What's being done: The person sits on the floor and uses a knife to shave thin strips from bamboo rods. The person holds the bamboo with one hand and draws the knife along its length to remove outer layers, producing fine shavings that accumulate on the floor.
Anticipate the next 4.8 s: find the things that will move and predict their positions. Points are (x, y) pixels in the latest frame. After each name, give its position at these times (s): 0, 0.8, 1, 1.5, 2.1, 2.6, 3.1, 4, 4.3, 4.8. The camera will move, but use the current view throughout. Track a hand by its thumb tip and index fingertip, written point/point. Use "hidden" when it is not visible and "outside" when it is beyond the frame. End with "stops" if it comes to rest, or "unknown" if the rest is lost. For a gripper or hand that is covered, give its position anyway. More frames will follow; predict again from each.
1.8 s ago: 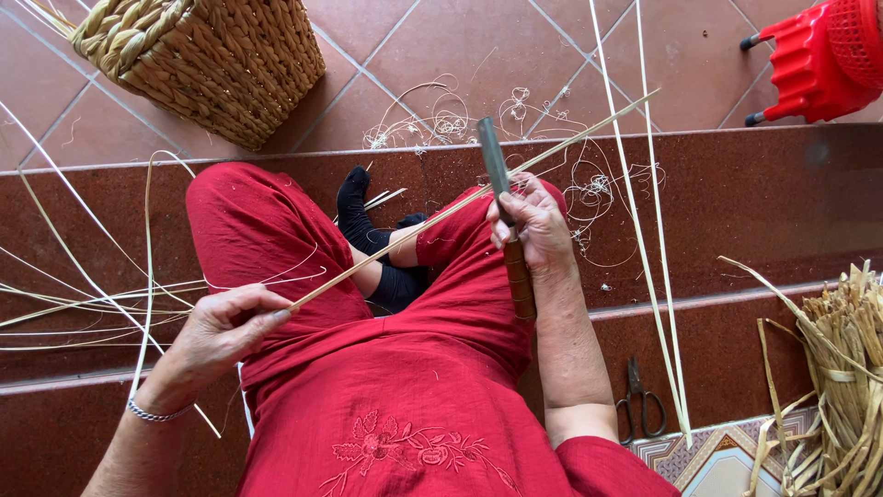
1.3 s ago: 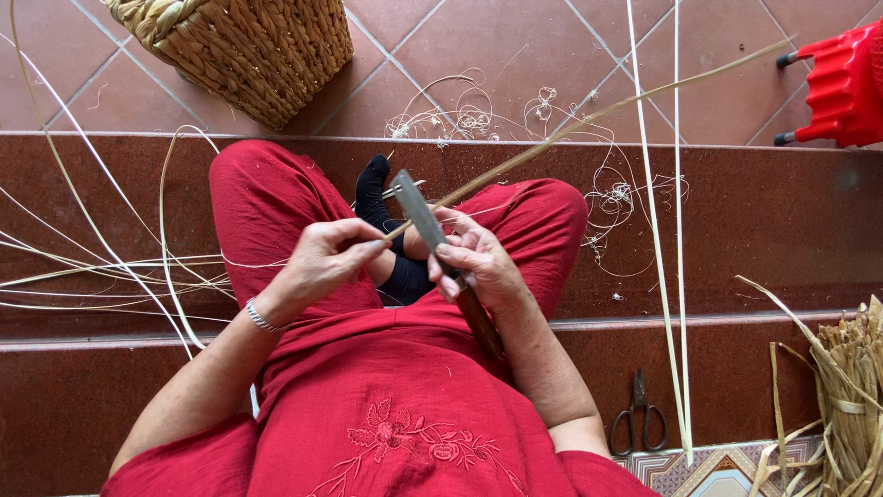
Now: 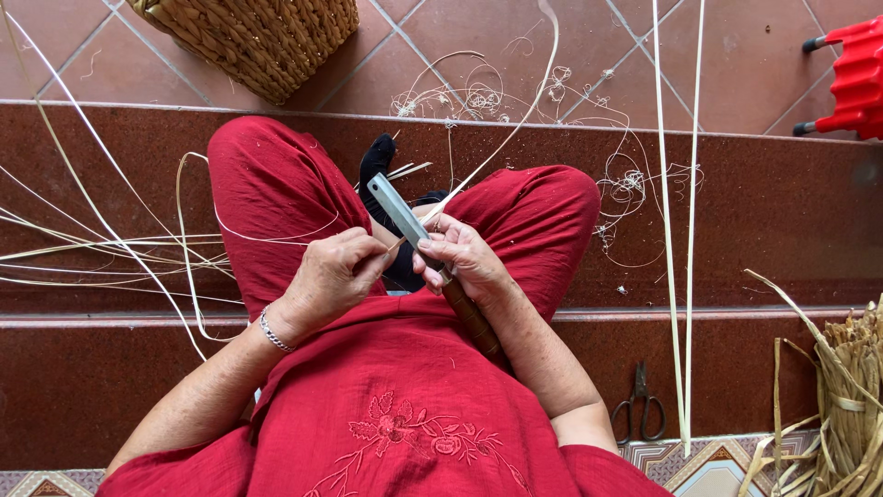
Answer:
wooden-handled knife: (435, 265) (458, 241) (474, 229) (494, 217) (526, 199) (472, 208) (511, 250) (459, 246) (482, 235) (444, 255)
thin bamboo strip: (448, 202) (457, 199) (459, 198) (457, 201) (422, 183) (296, 91) (374, 138) (465, 192) (446, 202) (454, 210)
left hand: (388, 258)/(381, 257) (338, 286)/(339, 282) (321, 297)/(326, 292) (283, 310)/(292, 309) (191, 246)/(191, 247) outside unknown
right hand: (424, 242)/(418, 230) (454, 213)/(447, 203) (469, 204)/(463, 194) (493, 190)/(489, 180) (532, 170)/(527, 160) (481, 176)/(461, 155) (515, 227)/(488, 189) (459, 221)/(448, 195) (482, 215)/(470, 182) (440, 228)/(434, 219)

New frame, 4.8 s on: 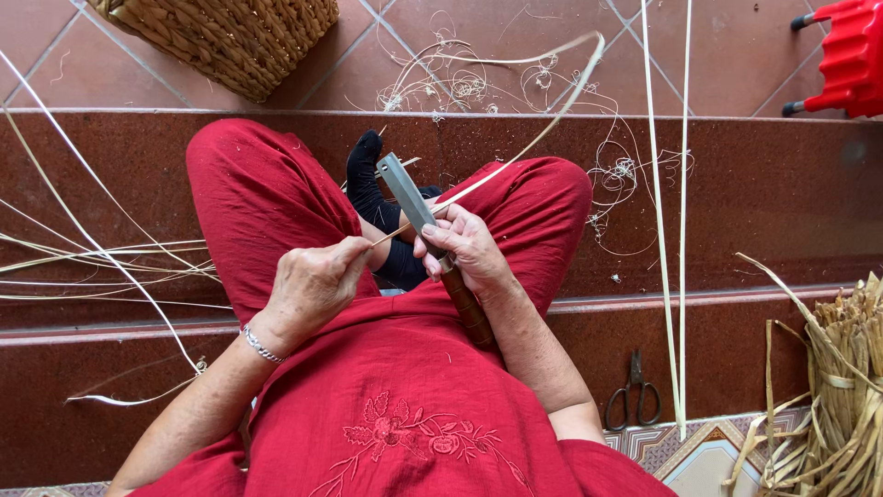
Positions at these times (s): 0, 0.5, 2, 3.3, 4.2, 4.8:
wooden-handled knife: (436, 251) (445, 237) (474, 206) (449, 222) (485, 199) (437, 217)
thin bamboo strip: (444, 204) (423, 213) (359, 218) (372, 235) (343, 226) (374, 208)
left hand: (368, 253)/(365, 251) (325, 289)/(329, 275) (78, 344)/(91, 335) (329, 265)/(346, 243) (211, 283)/(216, 273) (370, 236)/(360, 192)
right hand: (431, 223)/(424, 215) (442, 209)/(435, 202) (474, 179)/(475, 175) (446, 195)/(445, 190) (490, 172)/(490, 167) (440, 195)/(439, 183)

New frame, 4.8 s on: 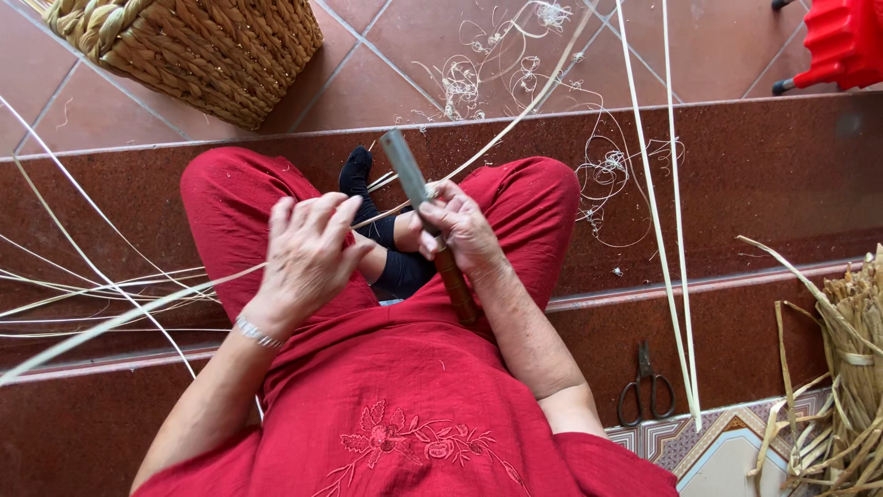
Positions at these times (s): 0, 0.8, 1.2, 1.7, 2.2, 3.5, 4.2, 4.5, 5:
wooden-handled knife: (429, 226) (445, 221) (468, 208) (486, 199) (516, 192) (517, 186) (605, 254) (577, 307) (560, 332)
thin bamboo strip: (366, 222) (364, 247) (347, 248) (337, 240) (304, 238) (342, 224) (329, 179) (353, 172) (381, 191)
left hand: (363, 250)/(351, 207) (327, 271)/(341, 260) (297, 286)/(302, 274) (254, 294)/(255, 280) (209, 288)/(205, 275) (315, 243)/(320, 229) (312, 198)/(315, 192) (334, 194)/(337, 185) (374, 193)/(377, 191)
right hand: (430, 205)/(429, 193) (440, 199)/(439, 191) (466, 184)/(466, 175) (482, 173)/(482, 165) (516, 163)/(517, 159) (517, 162)/(517, 148) (578, 238)/(587, 221) (546, 304)/(557, 296) (586, 357)/(602, 354)

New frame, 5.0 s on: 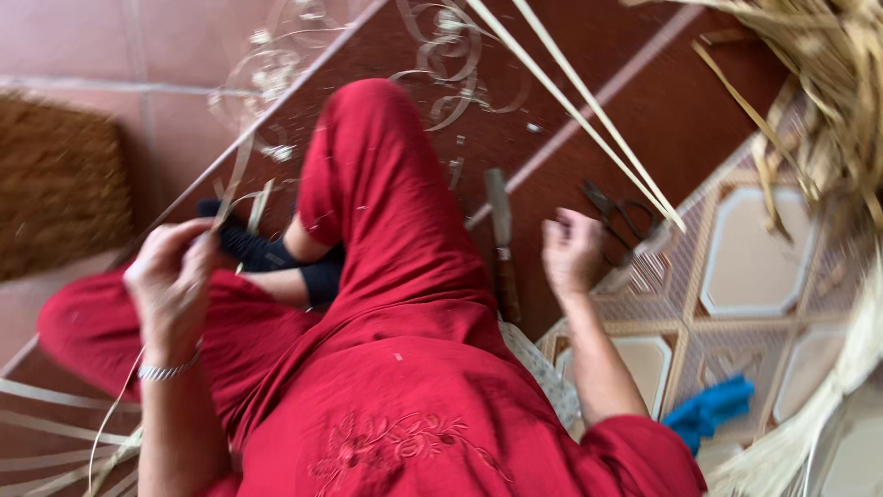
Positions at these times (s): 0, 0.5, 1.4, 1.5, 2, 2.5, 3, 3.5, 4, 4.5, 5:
wooden-handled knife: (502, 246) (502, 246) (502, 246) (502, 246) (502, 246) (502, 246) (502, 246) (502, 246) (502, 246) (495, 236) (258, 305)
black iron scissors: (617, 221) (612, 212) (251, 333) (201, 348) (165, 338) (172, 316) (405, 132) (543, 179) (553, 202) (559, 249) (559, 249)
thin bamboo strip: (214, 228) (222, 222) (172, 323) (168, 327) (170, 333) (171, 353) (274, 241) (206, 238) (241, 269) (231, 293) (187, 262)
left hand: (207, 235)/(210, 232) (222, 224)/(215, 220) (214, 241)/(214, 242) (214, 246)/(212, 246) (229, 255)/(222, 252) (255, 247)/(228, 221) (239, 343)/(236, 328) (203, 310)/(212, 299) (224, 305)/(227, 286) (220, 363)/(221, 347) (193, 317)/(193, 307)
right hand: (553, 228)/(565, 216) (626, 231)/(635, 205) (364, 270)/(340, 251) (315, 275)/(299, 253) (275, 274)/(289, 256) (285, 227)/(282, 214) (466, 52)/(468, 32) (568, 179)/(586, 150) (584, 206)/(593, 182) (526, 227)/(546, 209) (422, 178)/(414, 171)

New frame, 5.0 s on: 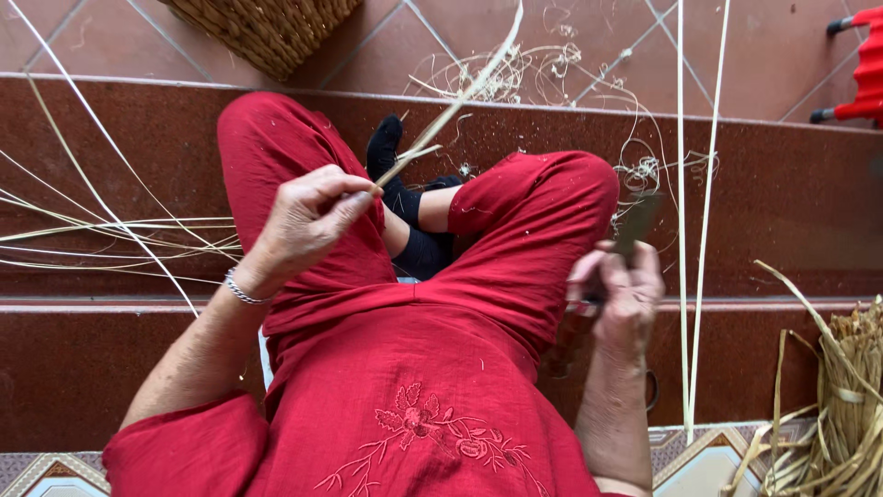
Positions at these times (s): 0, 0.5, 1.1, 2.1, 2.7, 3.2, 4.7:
wooden-handled knife: (607, 276) (454, 273) (467, 258) (503, 246) (535, 233) (558, 226) (720, 226)
thin bamboo strip: (407, 159) (455, 174) (449, 181) (427, 197) (431, 190) (424, 190) (384, 201)
left hand: (367, 198)/(374, 191) (392, 216)/(398, 212) (368, 236)/(377, 240) (318, 255)/(328, 265) (254, 272)/(264, 280) (212, 275)/(222, 276) (104, 258)/(120, 258)
right hand: (610, 256)/(602, 244) (432, 226)/(422, 200) (443, 216)/(441, 195) (472, 200)/(471, 178) (497, 188)/(499, 168) (513, 181)/(517, 161) (655, 165)/(656, 153)

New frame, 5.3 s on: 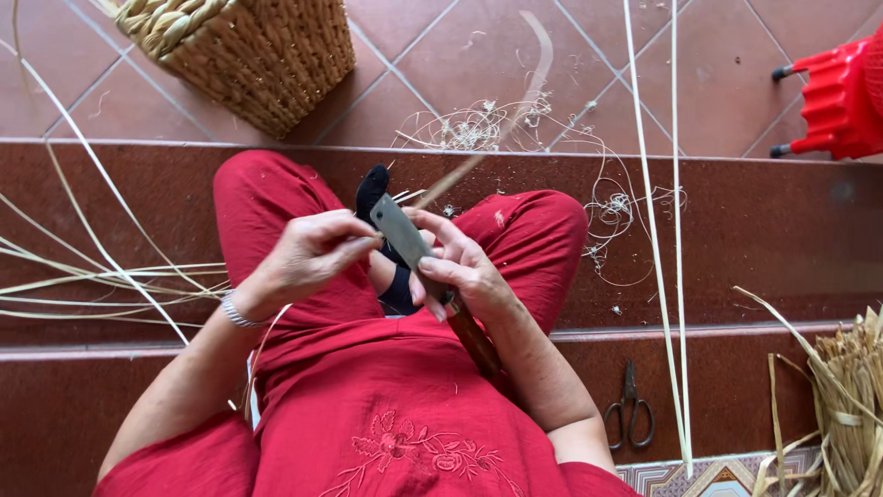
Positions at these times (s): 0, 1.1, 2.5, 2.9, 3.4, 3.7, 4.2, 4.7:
wooden-handled knife: (439, 287) (423, 285) (444, 261) (493, 220) (415, 283) (436, 263) (413, 281) (464, 224)
thin bamboo strip: (435, 191) (420, 218) (388, 232) (403, 214) (398, 224) (382, 246) (387, 223) (397, 224)
left hand: (369, 243)/(376, 238) (359, 276)/(369, 272) (351, 261)/(366, 269) (333, 293)/(347, 292) (351, 283)/(366, 282) (327, 304)/(344, 310) (349, 271)/(363, 272) (335, 308)/(348, 308)
right hand: (428, 258)/(411, 219) (403, 254)/(395, 240) (430, 227)/(423, 207) (487, 183)/(470, 151) (396, 257)/(391, 241) (422, 230)/(418, 216) (399, 246)/(385, 225) (455, 188)/(441, 161)

